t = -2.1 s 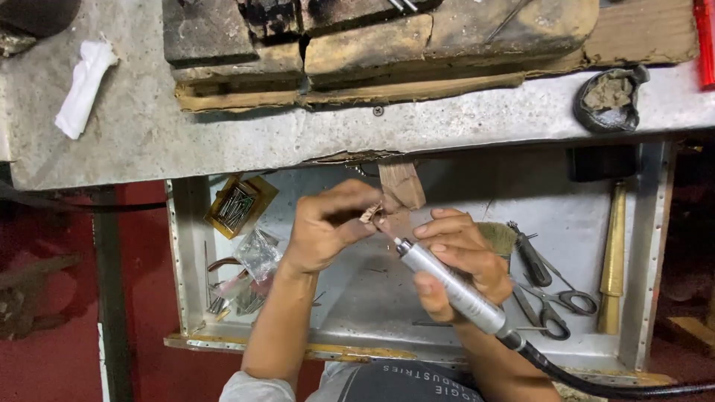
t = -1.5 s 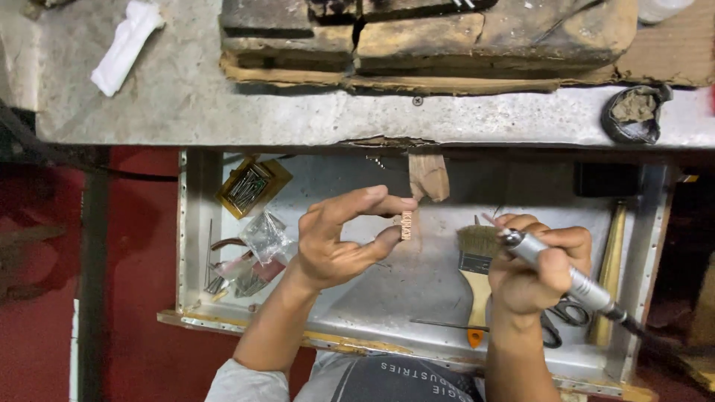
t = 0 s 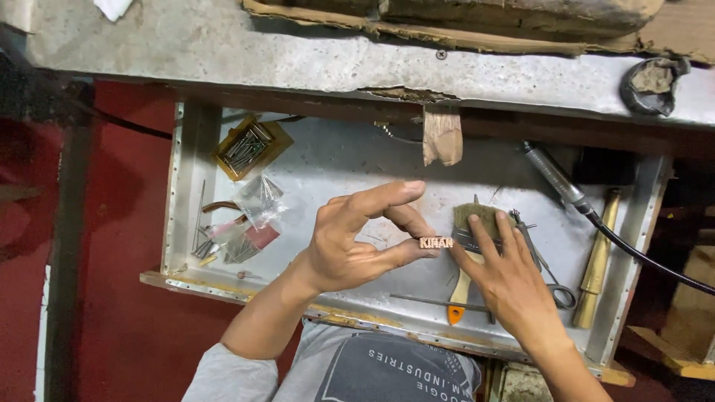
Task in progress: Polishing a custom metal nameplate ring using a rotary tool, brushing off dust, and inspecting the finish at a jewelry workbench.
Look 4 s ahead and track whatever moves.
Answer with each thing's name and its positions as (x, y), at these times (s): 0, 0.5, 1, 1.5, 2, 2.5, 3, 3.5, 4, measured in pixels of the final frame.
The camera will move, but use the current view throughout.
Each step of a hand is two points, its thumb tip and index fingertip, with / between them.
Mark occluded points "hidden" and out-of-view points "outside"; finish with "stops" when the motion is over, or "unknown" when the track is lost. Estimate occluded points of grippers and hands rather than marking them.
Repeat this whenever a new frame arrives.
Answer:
metal nameplate ring: (436, 242) (433, 229) (410, 226) (398, 231) (388, 235) (401, 250) hidden hidden hidden
paintbrush with orange-tipped handle: (467, 262) (467, 262) (506, 263) (443, 191) (515, 208) (487, 175) (487, 259) (523, 221) (496, 235)
left hand: (440, 252)/(418, 190) (437, 233)/(415, 174) (407, 226)/(409, 215) (396, 229)/(400, 225) (386, 240)/(386, 236) (401, 250)/(404, 246) (432, 292)/(432, 299) (415, 263)/(415, 259) (405, 231)/(407, 232)
right hand: (503, 274)/(453, 242) (500, 265)/(450, 241) (551, 261)/(496, 243) (443, 162)/(438, 146) (474, 229)/(485, 199) (489, 216)/(503, 209) (420, 270)/(417, 259) (483, 231)/(483, 218) (434, 245)/(448, 230)

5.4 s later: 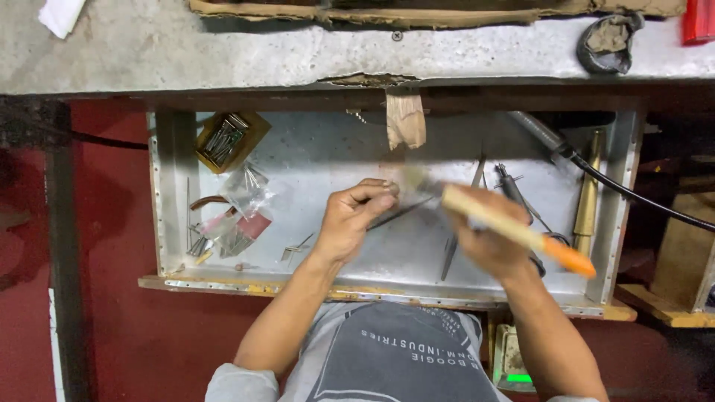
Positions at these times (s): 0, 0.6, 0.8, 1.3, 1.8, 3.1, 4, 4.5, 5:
metal nameplate ring: (390, 186) (390, 189) (387, 188) (373, 175) hidden hidden hidden hidden hidden
paintbrush with orange-tipped handle: (492, 218) (466, 238) (497, 207) (458, 207) (480, 210) (487, 225) (533, 213) (543, 220) (605, 234)
left hand: (391, 201)/(395, 193) (393, 201)/(386, 160) (392, 197)/(392, 175) (366, 166)/(382, 171) (381, 178)/(393, 176) (387, 202)/(389, 196) (399, 226)/(409, 201) (388, 192)/(393, 189) (446, 181)/(454, 148)
right hand: (443, 205)/(448, 198) (424, 220)/(428, 219) (455, 197)/(460, 193) (427, 204)/(429, 193) (436, 204)/(438, 187) (433, 209)/(433, 202) (484, 195)/(496, 186) (472, 209)/(492, 204) (550, 218)/(558, 220)

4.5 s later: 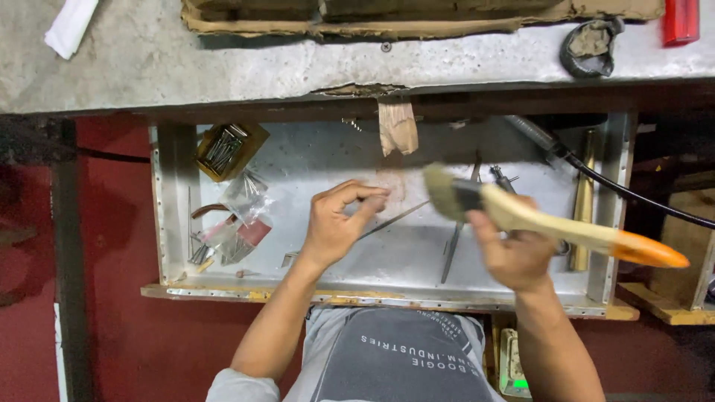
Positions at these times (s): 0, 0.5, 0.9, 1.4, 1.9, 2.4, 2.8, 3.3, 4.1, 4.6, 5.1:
metal nameplate ring: hidden hidden hidden (424, 196) (369, 178) (383, 196) (394, 210) (407, 228) (394, 174) (384, 194) (434, 286)
paintbrush with orange-tipped handle: (536, 221) (597, 234) (578, 241) (556, 216) (445, 262) (545, 216) (503, 257) (547, 243) (453, 286) (496, 218) (482, 243)
left hand: (384, 198)/(389, 195) (442, 186)/(448, 154) (472, 155)/(470, 151) (425, 203)/(428, 188) (371, 183)/(378, 176) (433, 276)/(436, 282) (431, 269)/(436, 277) (410, 234)/(410, 219) (353, 196)/(404, 170) (367, 225)/(393, 197) (429, 281)/(427, 284)
right hand: (467, 212)/(486, 207) (545, 219)/(553, 221) (534, 228)/(543, 233) (499, 203)/(513, 206) (420, 231)/(428, 230) (489, 213)/(497, 203) (447, 262)/(441, 247) (478, 251)/(494, 233) (463, 215)/(478, 215) (466, 210)/(472, 208) (433, 246)/(432, 236)

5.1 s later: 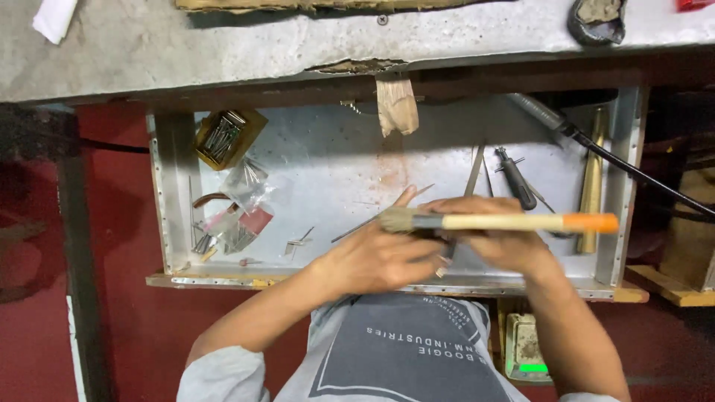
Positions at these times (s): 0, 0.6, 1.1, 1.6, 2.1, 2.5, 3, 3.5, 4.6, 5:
metal nameplate ring: (442, 266) (406, 209) (398, 203) (412, 221) (387, 216) (389, 221) (451, 241) (576, 281) (553, 350) (565, 367)
paintbrush with orange-tipped handle: (492, 222) (535, 211) (527, 223) (569, 244) (520, 209) (533, 208) stops
left hand: (438, 261)/(435, 264) (406, 221)/(408, 215) (402, 218)/(402, 209) (412, 230)/(398, 175) (388, 238)/(383, 171) (382, 236)/(391, 208) (446, 245)/(448, 227) (385, 179)/(385, 165) (362, 167)/(363, 151) (351, 164)/(355, 149)
right hand: (442, 225)/(440, 215) (458, 214)/(475, 206) (474, 209)/(487, 202) (518, 246)/(520, 235) (539, 191)/(524, 177) (553, 209)/(542, 186) (457, 246)/(464, 227) (572, 283)/(574, 279) (552, 348)/(562, 354) (506, 271)/(520, 269)

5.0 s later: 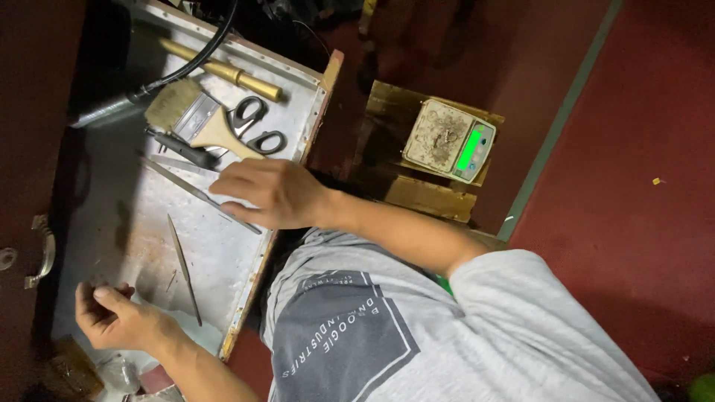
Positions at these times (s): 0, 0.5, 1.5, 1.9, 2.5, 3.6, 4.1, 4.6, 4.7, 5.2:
metal nameplate ring: (446, 136) (446, 136) (446, 136) (446, 136) (462, 129) (97, 256) outside outside outside outside
paintbrush with orange-tipped handle: (209, 128) (209, 128) (209, 128) (209, 128) (209, 128) (209, 128) (209, 128) (231, 139) (221, 144) (168, 185)
left hand: (100, 291)/(83, 284) (100, 292)/(85, 284) (105, 290)/(89, 281) (183, 265)/(144, 250) (251, 278)/(222, 260) (156, 263)/(155, 245) (103, 286)/(113, 283) (89, 291)/(64, 294) (92, 291)/(74, 293) (97, 281)/(50, 285)
right hand: (225, 200)/(217, 191) (227, 190)/(233, 194) (294, 183)/(291, 181) (520, 94)/(523, 86) (464, 133)/(460, 118) (185, 232)/(169, 222) (244, 128)/(195, 149) (252, 111)/(200, 144) (225, 122)/(194, 144) (162, 203)/(149, 193)

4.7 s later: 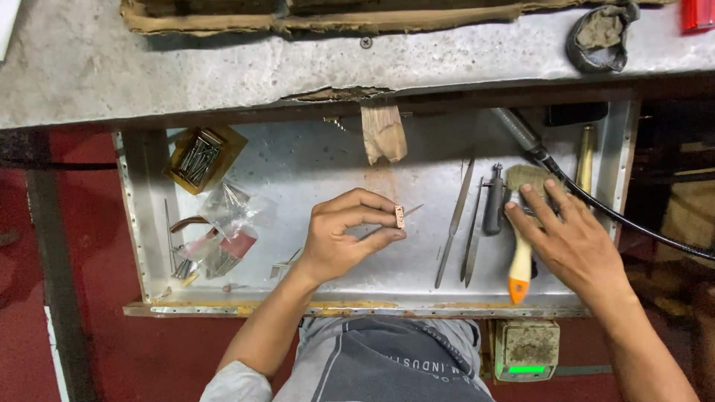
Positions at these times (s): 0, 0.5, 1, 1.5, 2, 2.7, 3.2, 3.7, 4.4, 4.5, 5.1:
metal nameplate ring: (399, 217) (400, 209) (393, 215) (387, 221) (362, 209) (377, 211) (377, 215) (366, 217) (374, 224) (368, 219) hidden
paintbrush with orange-tipped handle: (523, 232) (520, 253) (511, 242) (512, 267) (553, 252) (507, 269) (487, 289) (499, 294) (509, 314) (508, 281) (520, 294)
left hand: (403, 234)/(397, 221) (400, 221)/(393, 193) (387, 227)/(385, 223) (385, 233)/(357, 186) (351, 217)/(364, 181) (383, 221)/(385, 195) (377, 215)/(381, 198) (384, 220)/(379, 203) (393, 224)/(376, 235) (390, 225)/(370, 236) (390, 233)/(385, 220)
right hand: (543, 229)/(513, 208) (480, 232)/(489, 222) (452, 229)/(472, 223) (446, 249)/(460, 246) (497, 244)/(521, 225) (433, 247)/(446, 243) (449, 264)/(443, 265) (458, 265)/(452, 240) (450, 281)/(455, 255) (444, 254)/(448, 225) (450, 265)/(467, 236)

